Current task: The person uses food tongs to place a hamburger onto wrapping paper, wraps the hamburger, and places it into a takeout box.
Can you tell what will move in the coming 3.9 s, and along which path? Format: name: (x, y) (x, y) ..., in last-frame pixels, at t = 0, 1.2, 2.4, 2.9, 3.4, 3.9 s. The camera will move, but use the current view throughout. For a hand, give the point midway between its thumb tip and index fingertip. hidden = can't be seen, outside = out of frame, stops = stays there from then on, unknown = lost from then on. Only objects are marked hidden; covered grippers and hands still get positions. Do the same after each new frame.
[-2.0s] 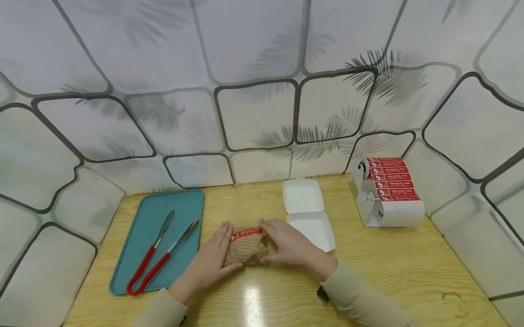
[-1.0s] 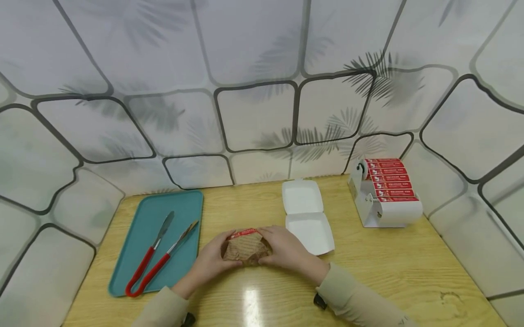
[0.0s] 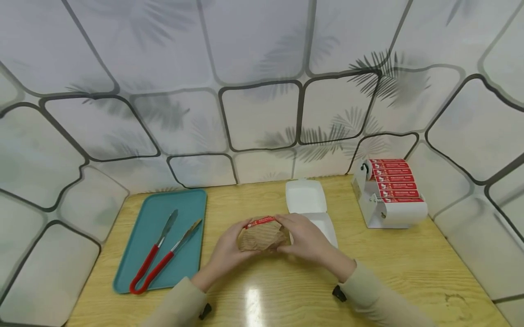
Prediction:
hamburger wrapped in brown paper: (264, 234) (312, 229) (314, 234) stops
left hand: (256, 235) (303, 228) (302, 231) stops
right hand: (276, 232) (323, 227) stops

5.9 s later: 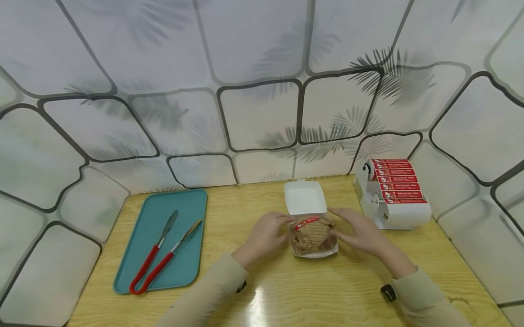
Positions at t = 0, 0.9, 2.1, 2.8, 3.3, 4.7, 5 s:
white and green clamshell takeout box: (309, 216) (308, 215) (309, 216) (315, 225) (316, 231) stops
left hand: (291, 226) (284, 213) (285, 207) (290, 214) (291, 221) (305, 237) (306, 238)
right hand: (329, 220) (326, 202) (322, 202) (334, 201) (331, 215) (331, 229) (331, 232)

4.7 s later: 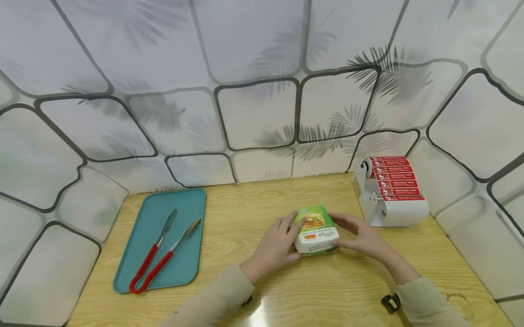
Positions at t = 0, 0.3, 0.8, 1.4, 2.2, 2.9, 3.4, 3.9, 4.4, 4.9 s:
white and green clamshell takeout box: (315, 230) (316, 231) (317, 231) (315, 231) (316, 229) (315, 229) (314, 230) (306, 231) (302, 231) (301, 228)
left hand: (303, 235) (305, 236) (309, 240) (310, 242) (310, 237) (312, 237) (303, 232) (297, 226) stops
right hand: (329, 227) (330, 230) (329, 236) (326, 235) (329, 233) (331, 238) (325, 232) (316, 225) (314, 223) (312, 220)

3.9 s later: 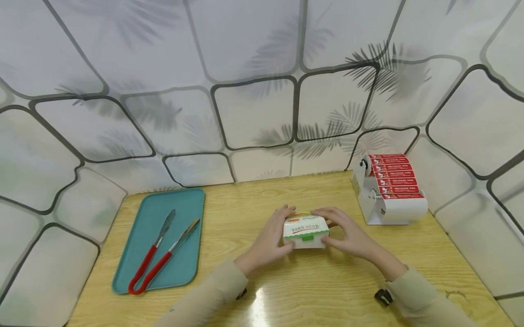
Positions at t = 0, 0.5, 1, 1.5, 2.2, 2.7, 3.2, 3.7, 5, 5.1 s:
right hand: (315, 225) (312, 222) (311, 219) (308, 218) (297, 222) stops

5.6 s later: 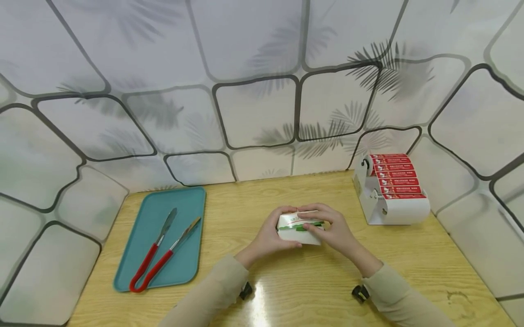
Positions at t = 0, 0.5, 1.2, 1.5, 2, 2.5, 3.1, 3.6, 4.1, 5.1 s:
left hand: (299, 226) (297, 224) (297, 226) (297, 225) (297, 223) (295, 221) (293, 221) (290, 217) (288, 224) (288, 234)
right hand: (301, 221) (299, 222) (300, 219) (300, 219) (299, 219) (298, 219) (299, 216) (298, 214) (294, 225) (293, 240)

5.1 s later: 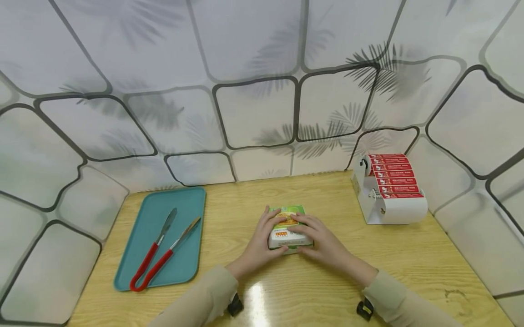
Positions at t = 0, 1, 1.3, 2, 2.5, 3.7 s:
right hand: (292, 240) (291, 238) (291, 240) (290, 238) (289, 228) (290, 249)

